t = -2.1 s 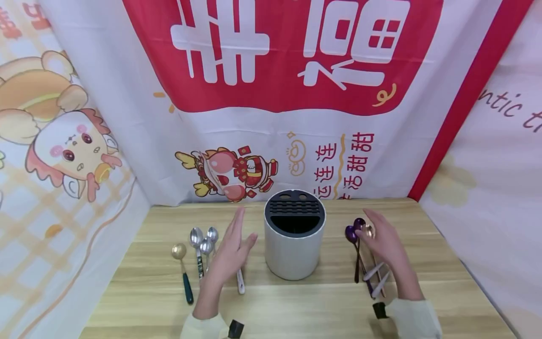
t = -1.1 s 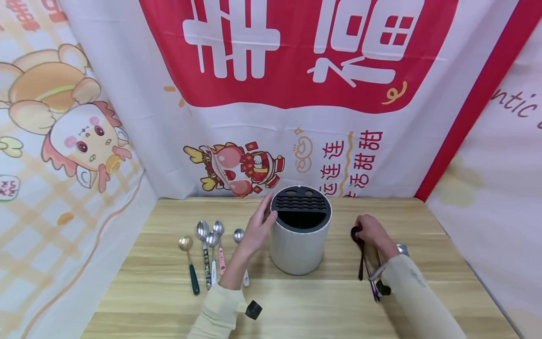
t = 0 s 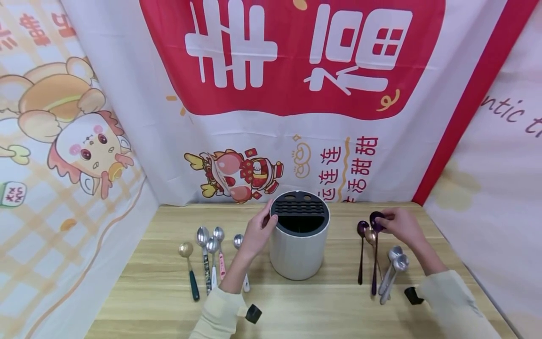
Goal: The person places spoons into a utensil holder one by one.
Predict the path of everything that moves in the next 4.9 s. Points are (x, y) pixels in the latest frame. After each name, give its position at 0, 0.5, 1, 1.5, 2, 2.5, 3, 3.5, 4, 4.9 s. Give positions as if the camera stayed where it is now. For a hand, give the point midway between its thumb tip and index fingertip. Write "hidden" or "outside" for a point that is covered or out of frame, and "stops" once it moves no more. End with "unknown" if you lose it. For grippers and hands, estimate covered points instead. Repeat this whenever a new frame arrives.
purple round-bowled spoon: (376, 252) (375, 238) (374, 215) (373, 201) (366, 188) (355, 182) (342, 187) (331, 197) (325, 202) (323, 209)
right hand: (371, 220) (381, 202) (384, 185) (388, 169) (384, 154) (372, 149) (353, 157) (333, 175) (323, 188) (322, 198)

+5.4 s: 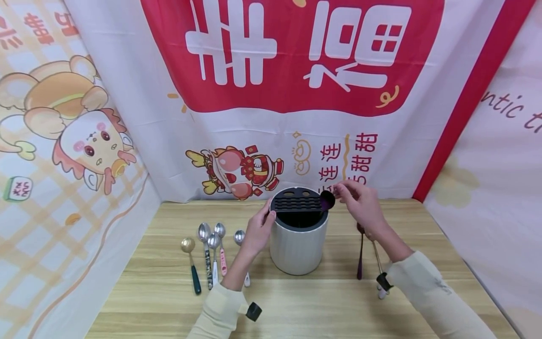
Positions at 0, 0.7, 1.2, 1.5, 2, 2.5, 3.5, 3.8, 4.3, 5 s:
long gold spoon: (377, 255) (377, 255) (377, 255) (377, 255) (377, 255) (376, 253) (382, 241) (383, 230) (382, 220) (378, 211)
right hand: (331, 187) (351, 191) (360, 204) (362, 212) (367, 226) (372, 231) (381, 212) (385, 201) (389, 190) (387, 178)

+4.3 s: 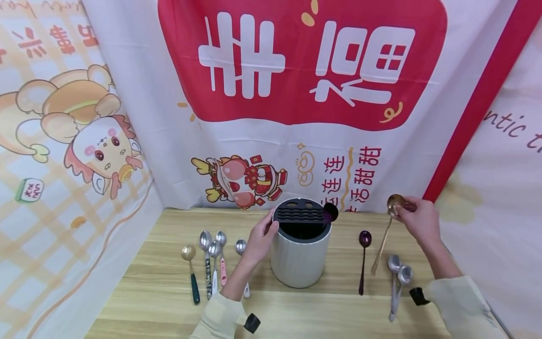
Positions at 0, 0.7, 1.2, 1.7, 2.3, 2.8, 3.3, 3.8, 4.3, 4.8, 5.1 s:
long gold spoon: (386, 234) (381, 223) (378, 216) (365, 205) (347, 192) (330, 203) (320, 212) (316, 216) (316, 217) (318, 217) (326, 222)
right hand: (393, 204) (390, 192) (387, 183) (377, 171) (360, 161) (337, 175) (319, 193) (311, 203) (308, 207) (314, 202) (328, 196)

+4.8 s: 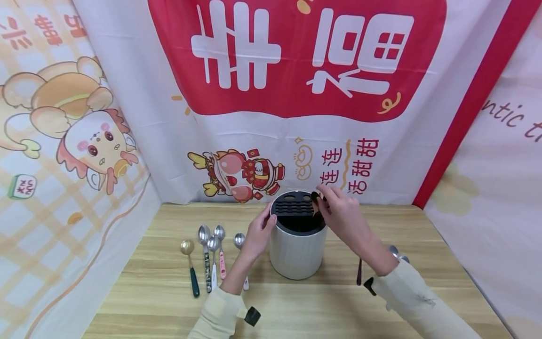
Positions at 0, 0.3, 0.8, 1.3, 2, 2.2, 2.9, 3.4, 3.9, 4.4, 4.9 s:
purple oval-bowled spoon: (360, 262) (360, 262) (360, 262) (360, 262) (360, 262) (359, 253) (361, 254) (363, 248) (362, 236) (358, 229) (355, 222)
right hand: (312, 195) (326, 188) (347, 188) (355, 204) (357, 241) (358, 248) (359, 247) (362, 242) (357, 228) (352, 219) (350, 211)

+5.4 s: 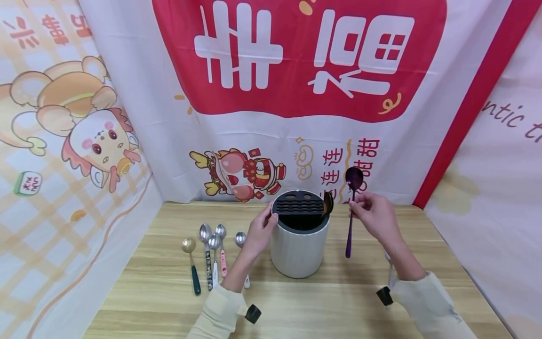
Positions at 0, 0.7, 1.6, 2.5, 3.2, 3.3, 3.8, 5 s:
purple oval-bowled spoon: (351, 212) (342, 202) (326, 190) (313, 204) (314, 207) (314, 208) (316, 208) (324, 212)
right hand: (348, 204) (338, 194) (322, 182) (306, 206) (306, 209) (307, 208) (314, 205) (378, 212)

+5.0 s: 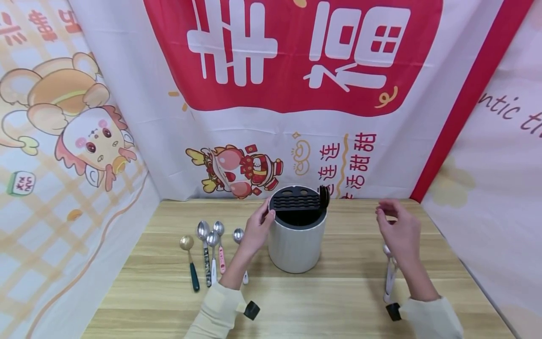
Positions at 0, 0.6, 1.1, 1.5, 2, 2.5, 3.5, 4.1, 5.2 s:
silver spoon: (393, 275) (393, 275) (393, 275) (393, 275) (394, 274) (397, 272) (387, 251) (376, 236) (356, 213)
right hand: (374, 206) (387, 220) (392, 234) (393, 244) (396, 252) (399, 252) (397, 231) (387, 214) (367, 191)

